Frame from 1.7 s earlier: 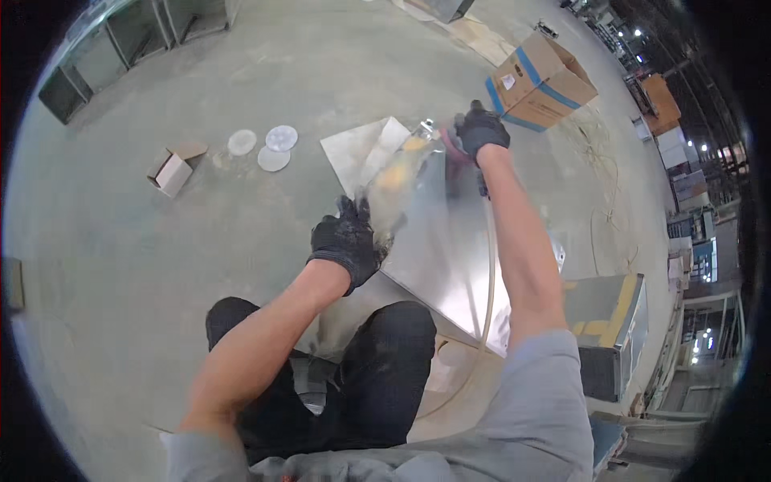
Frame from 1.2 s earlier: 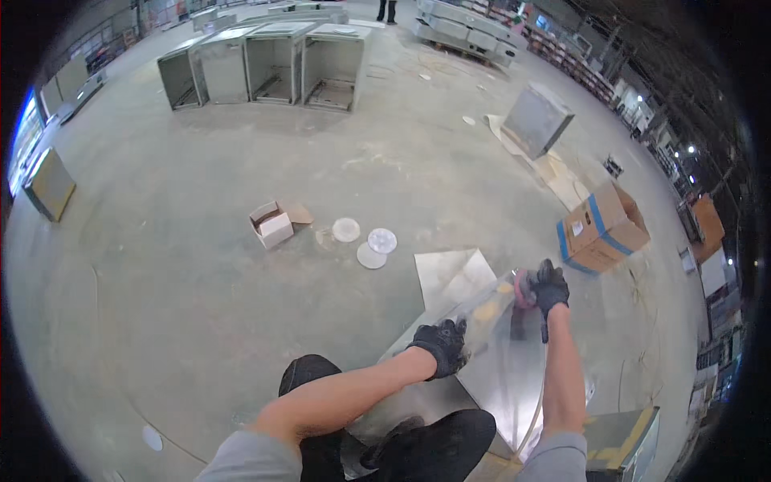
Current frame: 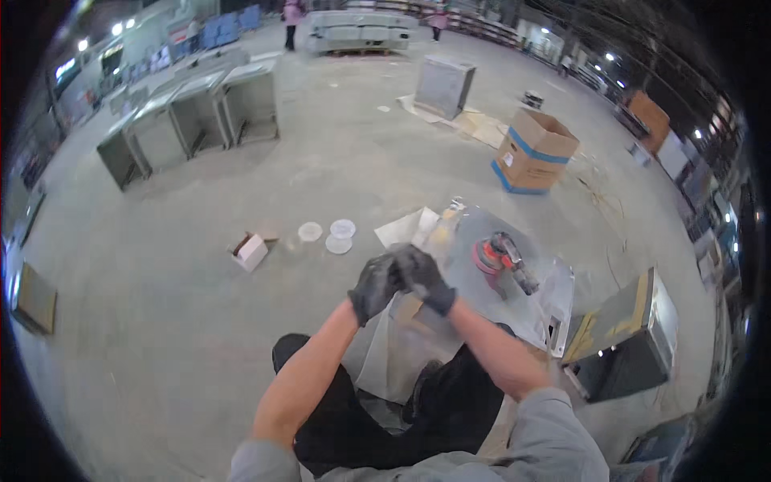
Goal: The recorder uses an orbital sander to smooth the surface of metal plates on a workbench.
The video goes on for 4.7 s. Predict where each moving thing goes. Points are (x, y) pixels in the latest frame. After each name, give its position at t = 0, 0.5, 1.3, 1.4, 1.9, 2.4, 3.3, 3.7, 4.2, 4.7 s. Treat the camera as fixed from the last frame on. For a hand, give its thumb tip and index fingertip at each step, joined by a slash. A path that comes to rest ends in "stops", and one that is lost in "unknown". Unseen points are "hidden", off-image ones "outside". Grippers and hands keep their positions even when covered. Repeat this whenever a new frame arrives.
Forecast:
left hand: (401, 262)/(412, 260) (384, 317)/(384, 301) (454, 366)/(468, 358) (494, 371)/(510, 362) (524, 415)/(525, 405) (553, 346)/(550, 351) (472, 305)/(476, 299) (364, 301)/(368, 310) (354, 292)/(361, 292) (371, 285)/(380, 285)
right hand: (401, 266)/(396, 254) (402, 284)/(401, 280) (448, 251)/(450, 248) (444, 256)/(445, 248) (448, 246)/(447, 255) (451, 243)/(446, 246) (444, 245)/(448, 262) (449, 232)/(445, 253) (425, 254)/(431, 256) (383, 288)/(388, 287)

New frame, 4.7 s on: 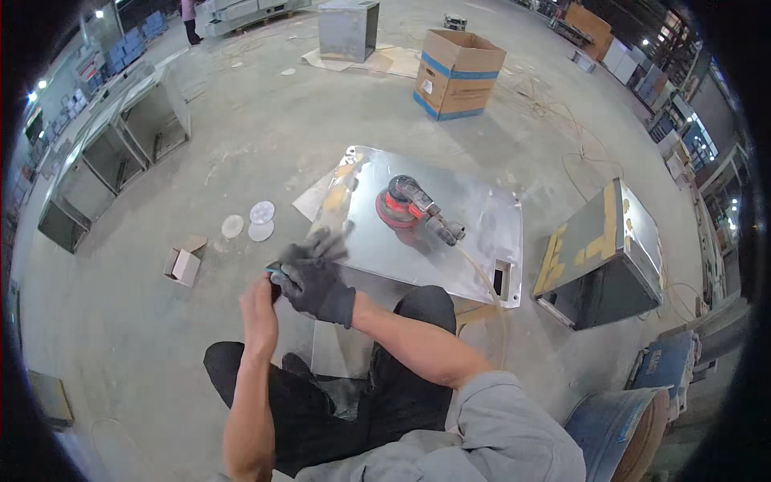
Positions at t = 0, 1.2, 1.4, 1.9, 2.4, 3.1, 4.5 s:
red and black orbital sander: (407, 202) (407, 202) (400, 206) (400, 213) (376, 147) (386, 154) (359, 151)
left hand: (266, 284)/(277, 281) (273, 249)/(264, 238) (319, 255)/(310, 236) (342, 265)/(329, 226) (357, 257)/(333, 236) (353, 254)/(329, 237) (342, 260)/(324, 242)
right hand: (271, 288)/(280, 284) (289, 304)/(292, 298) (372, 193)/(387, 165) (390, 211)/(393, 189) (360, 135)/(377, 129) (376, 144)/(390, 131) (343, 148)/(355, 136)

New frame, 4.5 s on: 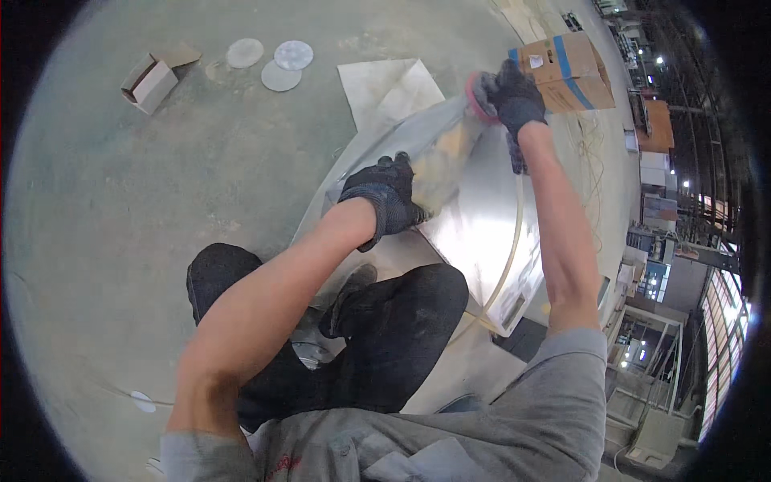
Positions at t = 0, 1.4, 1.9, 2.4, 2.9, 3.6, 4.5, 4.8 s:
red and black orbital sander: (492, 99) (478, 124) (490, 104) (483, 111) (495, 133) (450, 117) (444, 144) (424, 159)
left hand: (414, 214)/(392, 167) (412, 209)/(393, 176) (416, 208)/(394, 171) (413, 206)/(397, 172) (401, 208)/(394, 175) (344, 220)/(344, 206) (332, 181)/(320, 164) (338, 182)/(323, 166)
right hand: (480, 81)/(496, 80) (483, 113)/(499, 105) (480, 83)/(497, 83) (485, 92)/(502, 92) (477, 115)/(497, 111) (441, 106)/(451, 84) (431, 133)/(449, 110) (419, 156)/(437, 134)

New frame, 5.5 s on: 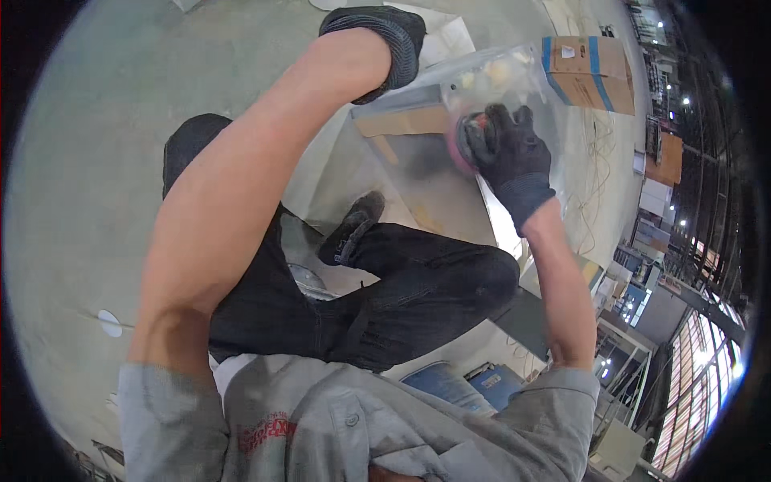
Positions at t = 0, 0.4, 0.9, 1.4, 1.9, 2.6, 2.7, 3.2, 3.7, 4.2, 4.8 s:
red and black orbital sander: (477, 142) (462, 143) (450, 141) (432, 121) (461, 132) (452, 125) (460, 106) (464, 85) (483, 104) (478, 112) (486, 124)
left hand: (402, 59)/(390, 44) (406, 58)/(390, 58) (403, 64)/(405, 56) (401, 68)/(405, 60) unknown
right hand: (472, 129)/(485, 110) (455, 134)/(467, 118) (452, 146)/(459, 130) (440, 128)/(447, 113) (415, 138)/(424, 129) (458, 123)/(472, 104) (463, 105)/(480, 88) (463, 77)/(486, 66) (471, 97)/(495, 81) (473, 101)/(494, 86) (480, 114)/(499, 99)

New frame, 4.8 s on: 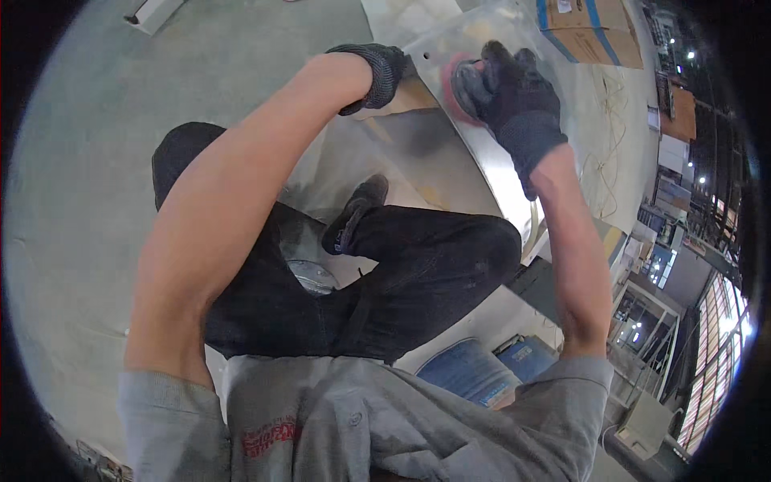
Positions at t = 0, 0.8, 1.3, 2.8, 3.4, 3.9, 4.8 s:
red and black orbital sander: (472, 88) (444, 27) (472, 27) (508, 21) (513, 39) (443, 65) (419, 93)
left hand: (363, 89)/(376, 85) (369, 82)/(382, 83) (387, 88)/(393, 83) (400, 87)/(402, 59) (375, 79)/(408, 53) (347, 66)/(397, 50) (381, 66)/(416, 57)
right hand: (463, 78)/(483, 59) (457, 13)/(475, 6) (471, 15)/outside (507, 2)/(522, 7) outside (457, 48)/(475, 35) (408, 93)/(417, 76)

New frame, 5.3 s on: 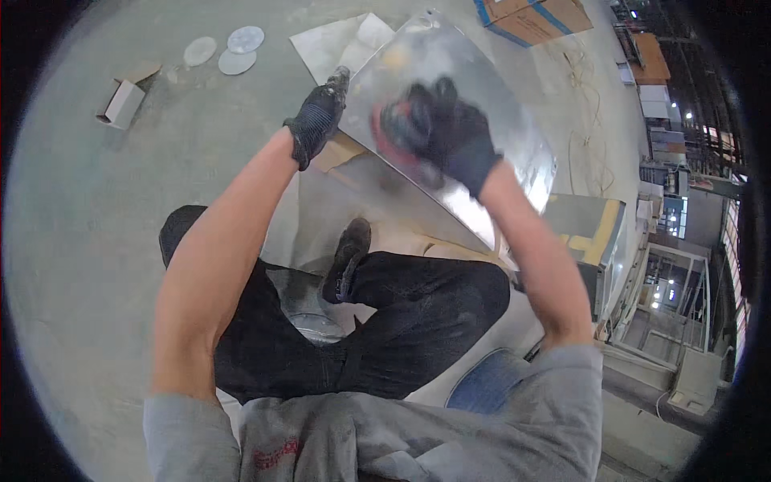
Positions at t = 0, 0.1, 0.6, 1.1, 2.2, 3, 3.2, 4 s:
red and black orbital sander: (404, 128) (428, 73) (390, 61) (423, 65) (438, 82) (434, 85) (457, 95) (428, 63)
left hand: (345, 89)/(352, 85) (341, 84)/(346, 82) (310, 87)/(324, 90) (326, 93)/(332, 93) (355, 89)/(356, 99) (370, 91)/(368, 98) (373, 85)/(371, 102) (362, 86)/(362, 103)
right hand: (409, 122)/(418, 104) (429, 69)/(442, 52) (386, 46)/(393, 20) (423, 50)/(431, 37) (424, 66)/(435, 44) (439, 68)/(453, 53) (441, 76)/(454, 60) (421, 43)/(442, 34)

